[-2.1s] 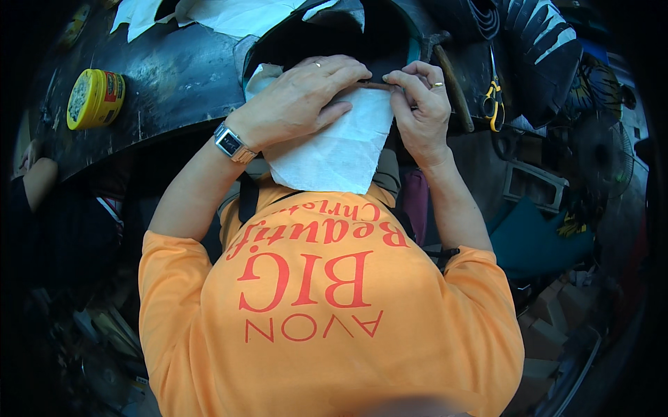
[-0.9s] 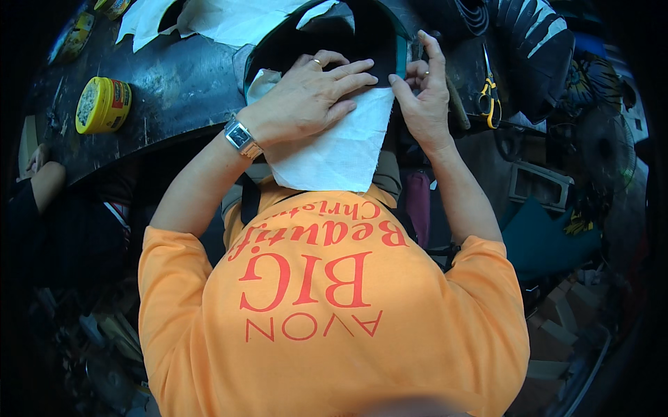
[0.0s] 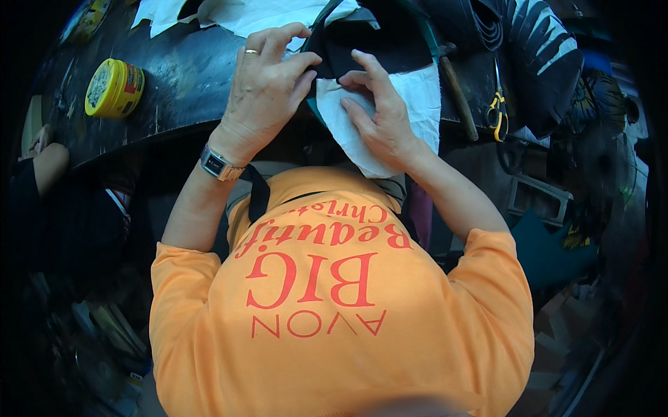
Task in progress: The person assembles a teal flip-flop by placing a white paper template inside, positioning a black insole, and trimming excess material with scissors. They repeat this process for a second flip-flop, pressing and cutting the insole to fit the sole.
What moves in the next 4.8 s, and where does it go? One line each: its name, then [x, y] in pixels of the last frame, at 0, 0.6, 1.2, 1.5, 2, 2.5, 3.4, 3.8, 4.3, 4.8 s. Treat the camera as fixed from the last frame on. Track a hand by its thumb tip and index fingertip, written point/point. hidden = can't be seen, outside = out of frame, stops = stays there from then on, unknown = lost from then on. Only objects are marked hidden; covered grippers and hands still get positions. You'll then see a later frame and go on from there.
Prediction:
left hand: [310, 75]/[316, 57] [318, 95]/[327, 81] [303, 97]/[303, 87] [317, 75]/[317, 63] [318, 66]/[311, 52] [310, 111]/[324, 79] [317, 122]/[327, 75] [325, 134]/[352, 86] [301, 119]/[327, 92] [324, 81]/[333, 69]
right hand: [342, 102]/[350, 52] [320, 109]/[337, 50] [330, 101]/[333, 62] [350, 83]/[356, 45] [328, 117]/[315, 95] [349, 98]/[336, 87] [355, 149]/[345, 107] [376, 152]/[360, 114] [415, 117]/[400, 106] [402, 90]/[400, 68]

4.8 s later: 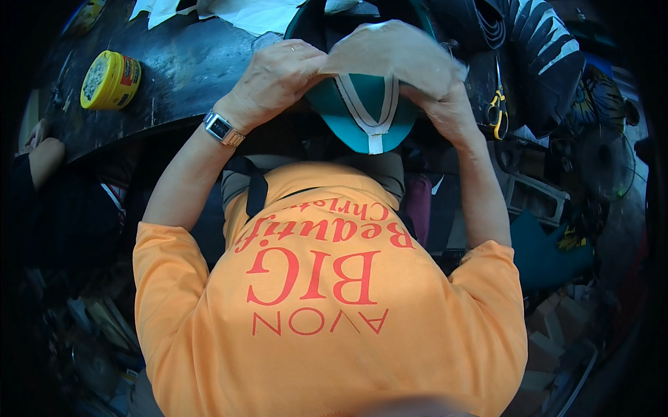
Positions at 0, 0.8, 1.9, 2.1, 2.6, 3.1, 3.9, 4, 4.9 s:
black and teal shoe upper with white lining: [365, 63] [361, 71] [364, 77] [364, 80] [360, 79] [355, 80] [359, 81] [358, 81] [397, 59]
hammer with wooden handle: [451, 48] [451, 48] [399, 74] [386, 79] [397, 35] [403, 82] [422, 62] [426, 65] [422, 91]
left hand: [324, 75]/[333, 63] [297, 127]/[327, 104] [359, 6]/outside [366, 6]/outside outside [378, 10]/outside [398, 27]/[391, 2] [396, 24]/outside [316, 34]/outside
right hand: [403, 85]/[401, 63] [409, 156]/[398, 137] [408, 107]/[411, 69] [394, 105]/[389, 68] [406, 67]/[409, 29] [410, 118]/[411, 84] [417, 89]/[423, 56] [422, 92]/[431, 59] [417, 127]/[431, 90]

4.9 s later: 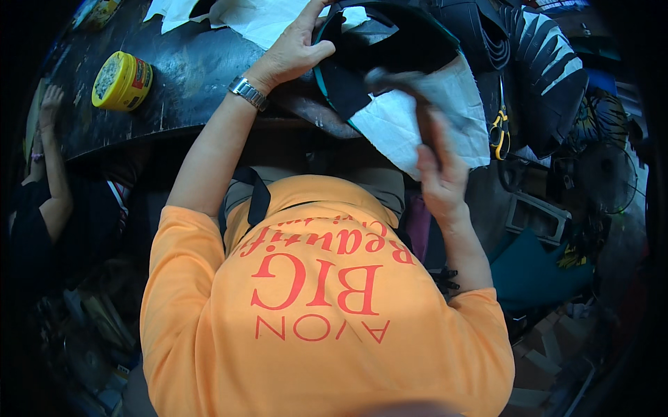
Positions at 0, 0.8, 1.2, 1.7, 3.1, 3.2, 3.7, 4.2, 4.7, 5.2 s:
black and teal shoe upper with white lining: [402, 78] [401, 73] [400, 76] [399, 90] [335, 99] [334, 100] [318, 80] [354, 79] [352, 76] [527, 53]
hammer with wooden handle: [423, 113] [373, 101] [400, 126] [416, 102] [433, 102] [384, 119] [388, 112] [462, 106] [465, 118] [465, 118]
left hand: [324, 50]/outside [323, 47]/[357, 5] [322, 48]/[359, 1] [358, 62]/[385, 11] [362, 30]/outside [357, 28]/outside outside [354, 154]/[380, 166] [286, 95]/[292, 88] [266, 62]/[272, 56]
right hand: [418, 147]/[433, 110] [377, 128]/[377, 88] [409, 146]/[413, 111] [417, 130]/[422, 93] [423, 135]/[439, 98] [394, 141]/[396, 104] [392, 142]/[399, 106] [466, 128]/[477, 116] [379, 159]/[391, 129] [552, 111]/[563, 111]

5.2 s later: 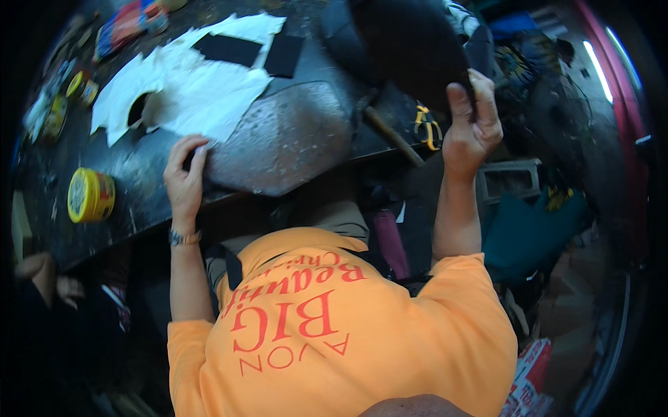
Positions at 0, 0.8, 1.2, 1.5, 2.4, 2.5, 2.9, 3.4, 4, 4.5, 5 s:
black and teal shoe upper with white lining: [402, 47] [475, 91] [475, 86] [504, 106] [480, 85] [487, 79] [480, 99] [469, 77] [468, 90] stops
black and teal shoe upper with white seam tape: [364, 43] [364, 43] [364, 43] [364, 43] [364, 43] [364, 43] [364, 43] [364, 43] [364, 43] [380, 55] [292, 136]
left hand: [200, 149]/[203, 142] [202, 152]/[205, 145] [203, 152]/[206, 145] [202, 151]/[206, 145] [207, 152]/[210, 145] [207, 152]/[210, 145] [206, 152]/[210, 145] [207, 152]/[210, 144] [211, 151]/[212, 144] [229, 152]/[211, 123] [253, 141]/[257, 135]
right hand: [446, 87]/[457, 80] [469, 138]/[476, 133] [468, 128]/[478, 123] [517, 132]/[522, 129] [496, 117]/[502, 113] [506, 113]/[514, 111] [485, 141]/[490, 137] [457, 122]/[485, 110] [402, 89]/[408, 80] [436, 59]/[441, 57] [372, 60]/[378, 35]

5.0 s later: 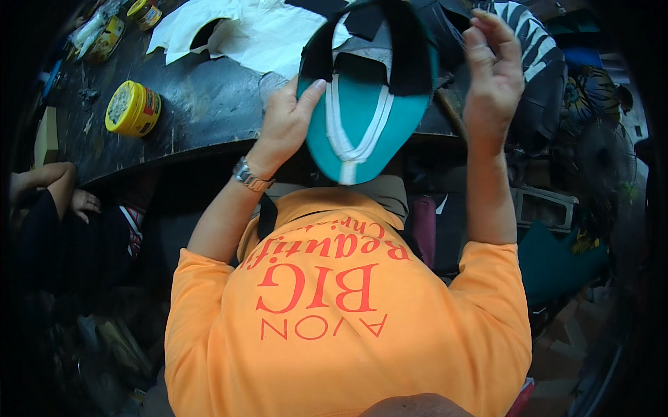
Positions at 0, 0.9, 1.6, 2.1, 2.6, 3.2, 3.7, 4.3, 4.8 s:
left hand: [325, 86]/[329, 82] [284, 107]/[303, 95] [296, 105]/[300, 96] [306, 112]/[303, 106] [315, 114]/[305, 118] [303, 122]/[290, 113] [304, 95]/[314, 90] [322, 99]/[321, 91] [330, 90]/[327, 85]
right hand: [462, 41]/[471, 21] [352, 134]/[341, 112] [305, 108]/[326, 99] [313, 102]/[324, 102] [318, 103]/[324, 100] [342, 86]/[346, 83] [352, 141]/[349, 130] [351, 144]/[320, 123] [334, 151]/[309, 120]

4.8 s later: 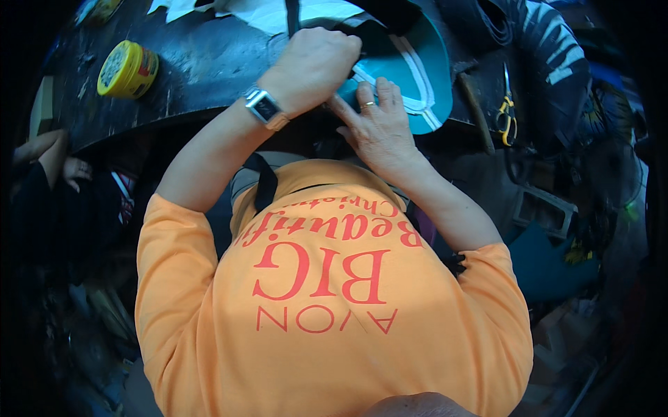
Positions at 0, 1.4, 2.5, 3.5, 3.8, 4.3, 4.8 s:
yellow and black scissors: [507, 108] [516, 109] [403, 135] [411, 143] [500, 85] [482, 75] [490, 72]
left hand: [346, 58]/[343, 53] [332, 70]/[334, 60] [333, 76]/[338, 67] [327, 90]/[332, 79] [375, 76]/[379, 59] [399, 8]/[402, 3] [384, 2]/outside
right hand: [343, 124]/[320, 87] [507, 144]/[511, 106] [437, 134]/[401, 138] [430, 169]/[415, 143] [496, 100]/[507, 84] [492, 97]/[491, 74] [409, 8]/[402, 8]

